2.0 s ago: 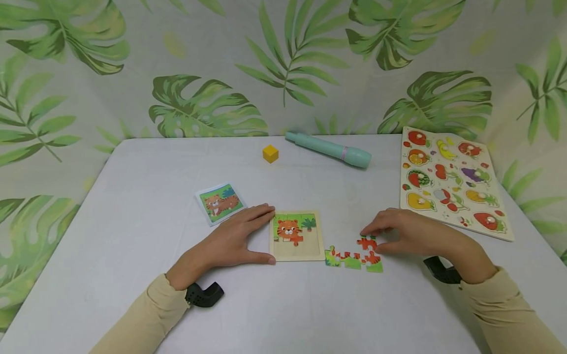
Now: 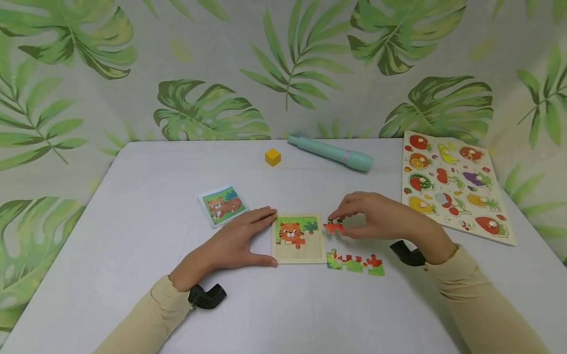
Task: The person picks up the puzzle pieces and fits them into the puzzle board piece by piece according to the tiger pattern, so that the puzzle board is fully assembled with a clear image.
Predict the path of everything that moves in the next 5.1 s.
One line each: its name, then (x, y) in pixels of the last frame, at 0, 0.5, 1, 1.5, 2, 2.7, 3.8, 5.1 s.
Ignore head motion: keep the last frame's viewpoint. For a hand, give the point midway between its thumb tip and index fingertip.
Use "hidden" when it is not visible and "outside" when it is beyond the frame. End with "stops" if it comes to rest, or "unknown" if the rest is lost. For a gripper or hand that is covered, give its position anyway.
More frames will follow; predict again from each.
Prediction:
orange striped tiger-back puzzle piece: (334, 226) (321, 231) (313, 237) stops
right hand: (339, 228) (326, 231) (317, 237) (315, 238) (315, 238) (326, 245) (337, 260) (338, 258)

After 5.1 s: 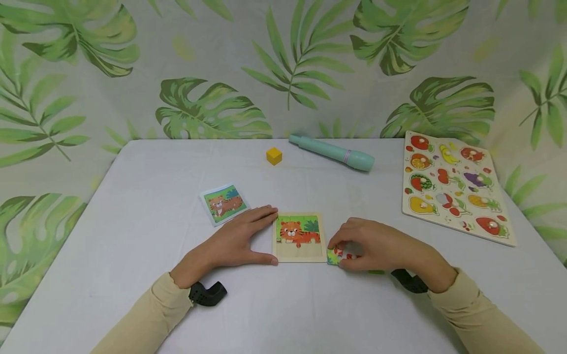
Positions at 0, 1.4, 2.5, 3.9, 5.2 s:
green corner puzzle piece with blue leaves: (336, 257) (308, 241) (288, 247) (284, 248) (284, 250)
right hand: (338, 257) (312, 243) (294, 246) (290, 250) (289, 251)

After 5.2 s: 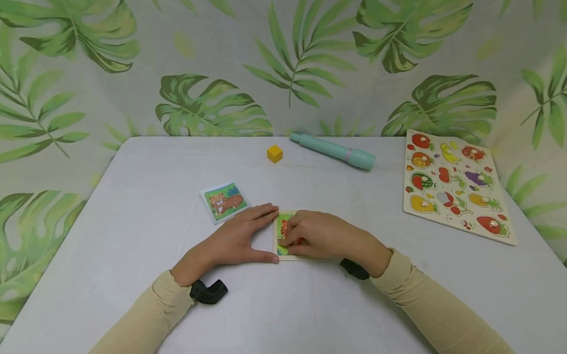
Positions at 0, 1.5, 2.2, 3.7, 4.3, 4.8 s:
green edge puzzle piece with tiger paw: (354, 261) (354, 261) (354, 261) (349, 254) stops
right hand: (290, 249) (330, 246) (343, 253) (351, 255) stops

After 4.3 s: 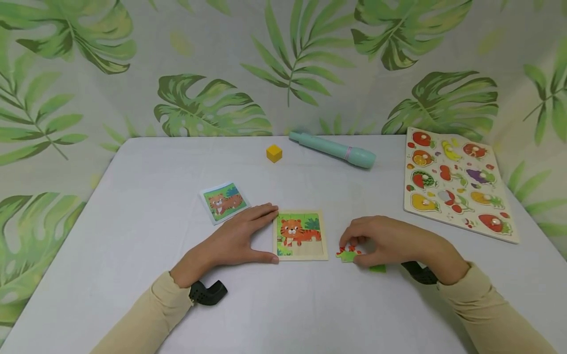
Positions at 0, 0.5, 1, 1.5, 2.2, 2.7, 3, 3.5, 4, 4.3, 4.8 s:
green edge puzzle piece with tiger paw: (348, 254) (347, 251) (344, 246) (338, 241) (324, 236) (312, 233) (308, 236) (303, 242) (300, 248) stops
right hand: (352, 255) (350, 253) (348, 248) (342, 241) (328, 236) (317, 233) (312, 237) (307, 243) (305, 247) stops

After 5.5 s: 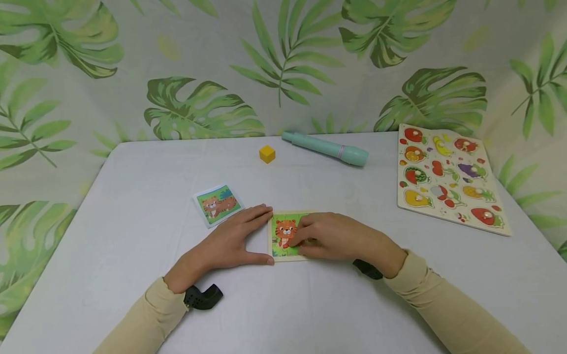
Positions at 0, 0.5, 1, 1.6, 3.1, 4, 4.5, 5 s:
right hand: (300, 248) (300, 250) (300, 250) (300, 248) (343, 243) (360, 248) (367, 255) (369, 254)

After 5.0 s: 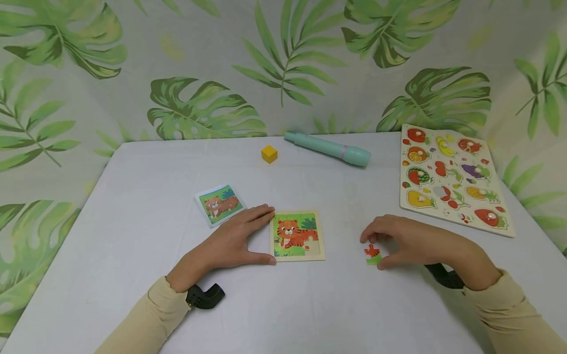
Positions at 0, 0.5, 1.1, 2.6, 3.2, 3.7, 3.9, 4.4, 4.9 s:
orange and green corner puzzle piece: (373, 255) (372, 253) (370, 252) (350, 237) (339, 232) (330, 229) (324, 230) (315, 242) (312, 246)
right hand: (372, 254) (373, 256) (371, 256) (353, 240) (342, 235) (332, 231) (326, 233) (317, 244) (315, 248)

